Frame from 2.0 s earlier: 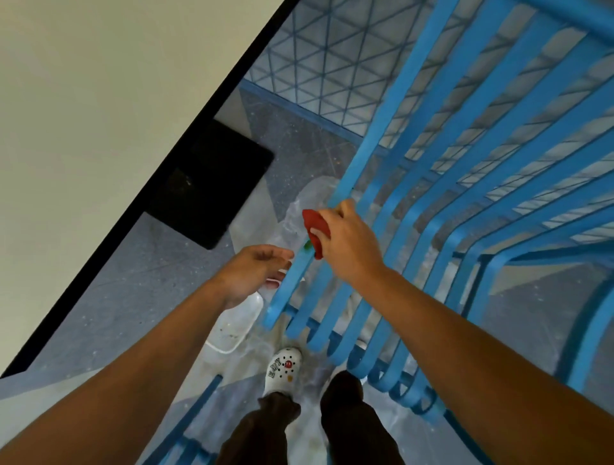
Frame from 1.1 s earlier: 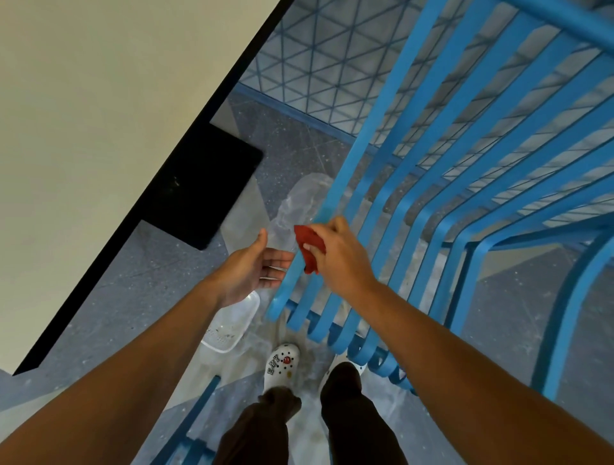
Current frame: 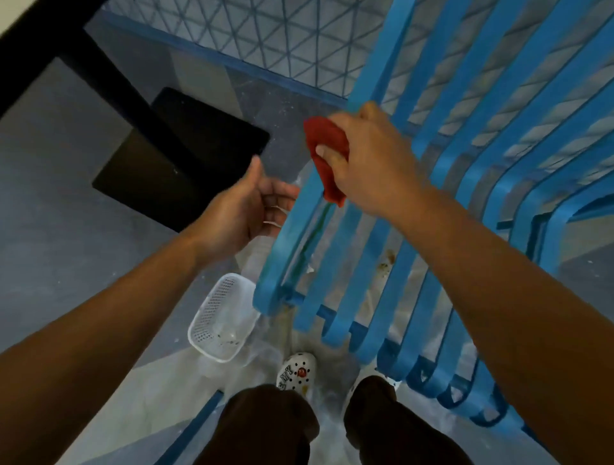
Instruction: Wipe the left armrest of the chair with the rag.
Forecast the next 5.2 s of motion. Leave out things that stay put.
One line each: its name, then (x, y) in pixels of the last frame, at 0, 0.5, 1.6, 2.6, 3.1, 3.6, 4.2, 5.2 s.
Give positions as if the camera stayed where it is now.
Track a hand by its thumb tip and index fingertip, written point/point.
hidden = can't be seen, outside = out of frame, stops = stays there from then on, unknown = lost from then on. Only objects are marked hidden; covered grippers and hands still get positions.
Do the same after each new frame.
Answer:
red rag: (326, 153) (320, 195) (269, 248) (257, 322) (254, 323) (254, 339) (266, 329) (263, 330)
left hand: (258, 157)/(304, 197) (237, 207)/(289, 240) (212, 265)/(263, 295) (224, 275)/(257, 290) (227, 299)/(251, 304) (227, 310)/(247, 304) (258, 305)/(252, 302) (264, 312)/(255, 306)
right hand: (318, 145)/(323, 127) (316, 158)/(327, 190) (259, 252)/(264, 224) (246, 332)/(257, 304) (238, 329)/(257, 299) (241, 326)/(250, 317) (290, 290)/(283, 299) (253, 298)/(276, 292)

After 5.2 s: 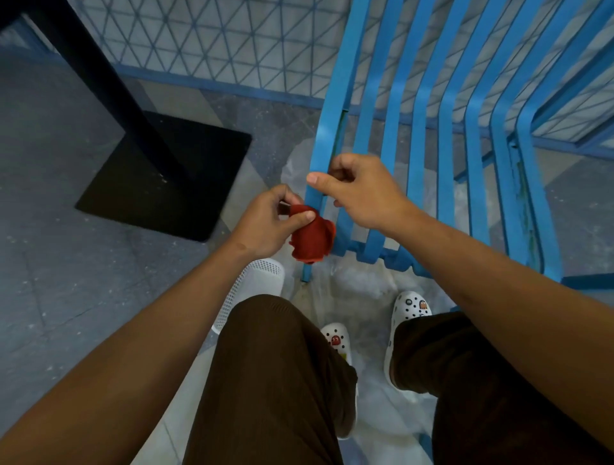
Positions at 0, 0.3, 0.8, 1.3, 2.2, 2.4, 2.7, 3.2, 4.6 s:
red rag: (312, 234) (309, 244) (308, 245) (304, 250) (316, 257) (316, 256) (314, 258) (315, 260) (320, 268)
left hand: (311, 214)/(301, 210) (308, 229)/(297, 226) (307, 232)/(296, 226) (307, 238)/(298, 231) (309, 241)/(306, 251) (309, 239)/(305, 248) (310, 244)/(307, 248) (310, 249)/(303, 253) (308, 260)/(311, 259)
right hand: (307, 175)/(322, 182) (311, 187)/(329, 194) (306, 206)/(321, 206) (309, 215)/(315, 204) (310, 216)/(313, 204) (309, 218)/(314, 207) (306, 230)/(326, 219) (304, 223)/(325, 215) (306, 225)/(318, 217)

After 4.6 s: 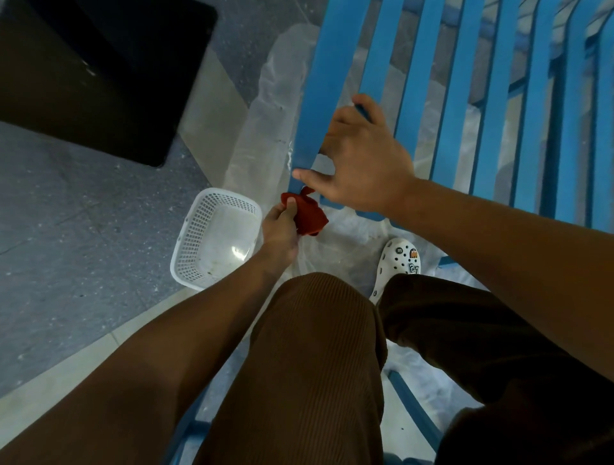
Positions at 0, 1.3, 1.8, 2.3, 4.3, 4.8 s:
red rag: (307, 214) (306, 220) (301, 223) (302, 223) (301, 216) (301, 196)
left hand: (292, 203)/(296, 202) (292, 207)/(297, 211) (288, 212)/(295, 218) (293, 215)/(302, 221) (298, 192)/(293, 207) (280, 170)/(291, 175)
right hand: (296, 167)/(311, 151) (296, 165)/(308, 152) (296, 164)/(311, 152) (297, 164)/(315, 150) (296, 163)/(312, 151) (313, 173)/(311, 149)

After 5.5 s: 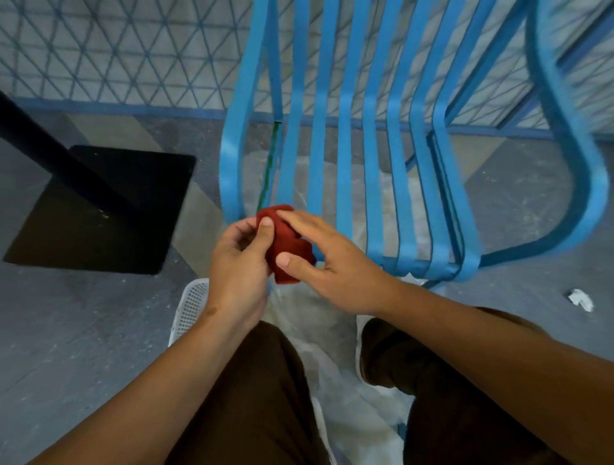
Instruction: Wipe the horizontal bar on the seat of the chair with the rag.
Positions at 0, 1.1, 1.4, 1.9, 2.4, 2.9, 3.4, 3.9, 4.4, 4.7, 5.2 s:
red rag: (286, 244) outside (605, 228) (509, 244) (469, 243) (467, 234) (463, 214) (463, 228) (456, 200) (464, 202) (462, 204)
left hand: (266, 221)/(271, 220) (509, 199)/(508, 195) (565, 140)/(550, 125) (600, 169)/(581, 163) (598, 175)/(573, 172) outside/(576, 155) outside/(572, 143) (610, 150)/(571, 139) (602, 150)/(570, 140) (604, 152)/(564, 145) outside/(571, 144)
right hand: (278, 255)/(276, 209) outside outside/(600, 201) (502, 238)/(507, 225) (464, 238)/(461, 232) (463, 231)/(459, 226) (462, 211)/(458, 207) (461, 227)/(457, 221) (454, 198)/(452, 198) stops

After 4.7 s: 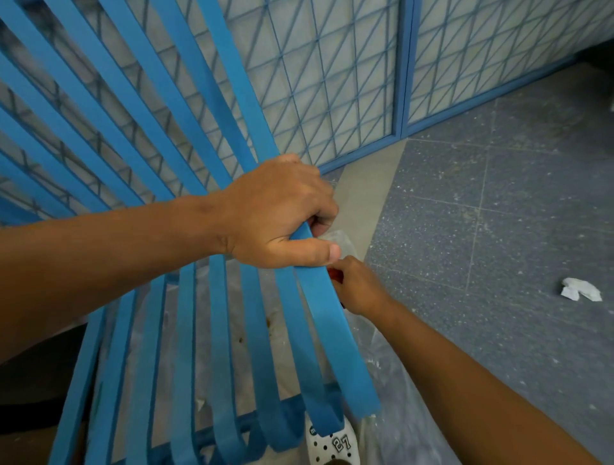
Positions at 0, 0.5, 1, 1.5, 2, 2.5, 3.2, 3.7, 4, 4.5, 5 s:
red rag: (336, 277) (335, 280) (335, 282) (313, 247) (319, 264) (314, 248) (304, 223) (313, 241) (302, 216) (306, 226) (298, 210)
left hand: (342, 243)/(315, 234) (348, 240)/(323, 230) (311, 203)/(277, 126) (312, 203)/(282, 130) (317, 203)/(287, 133) (317, 202)/(288, 136) (315, 201)/(289, 130) (293, 166)/(264, 106) (293, 166)/(264, 104) (294, 165)/(265, 105) (294, 167)/(269, 109)
right hand: (320, 280)/(323, 283) (314, 277)/(321, 280) (324, 287)/(324, 277) (309, 249)/(310, 244) (315, 266)/(312, 260) (311, 250)/(312, 251) (301, 227)/(302, 228) (308, 241)/(313, 242) (300, 215)/(304, 219) (303, 224)/(306, 226) (300, 209)/(302, 212)

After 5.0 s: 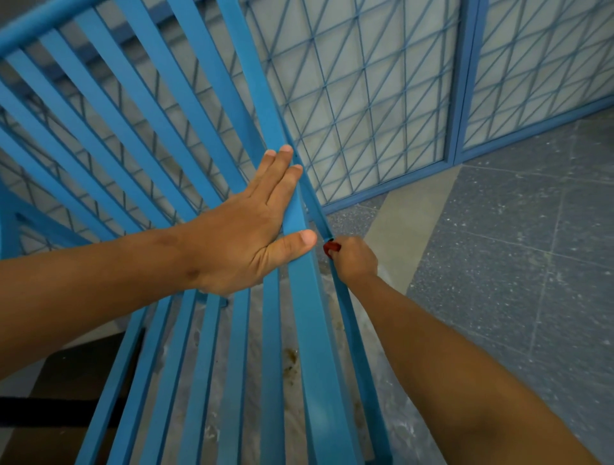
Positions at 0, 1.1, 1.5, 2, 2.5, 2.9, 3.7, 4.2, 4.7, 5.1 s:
red rag: (331, 247) (335, 259) (330, 244) (333, 246) (331, 236) (335, 239) (303, 140) (298, 129) (310, 154) (308, 163)
left hand: (317, 234)/(297, 162) (314, 228)/(296, 161) (315, 227)/(296, 160) (316, 226)/(297, 160) (314, 229)/(297, 159) (308, 207)/(287, 146) (299, 188)/(281, 138) stops
right hand: (333, 247)/(336, 249) (333, 258)/(337, 258) (332, 243)/(334, 247) (332, 246)/(344, 247) (333, 240)/(338, 245) (334, 236)/(333, 232) (288, 138)/(292, 129) (280, 130)/(292, 124) (291, 150)/(299, 146) (290, 158)/(300, 152)

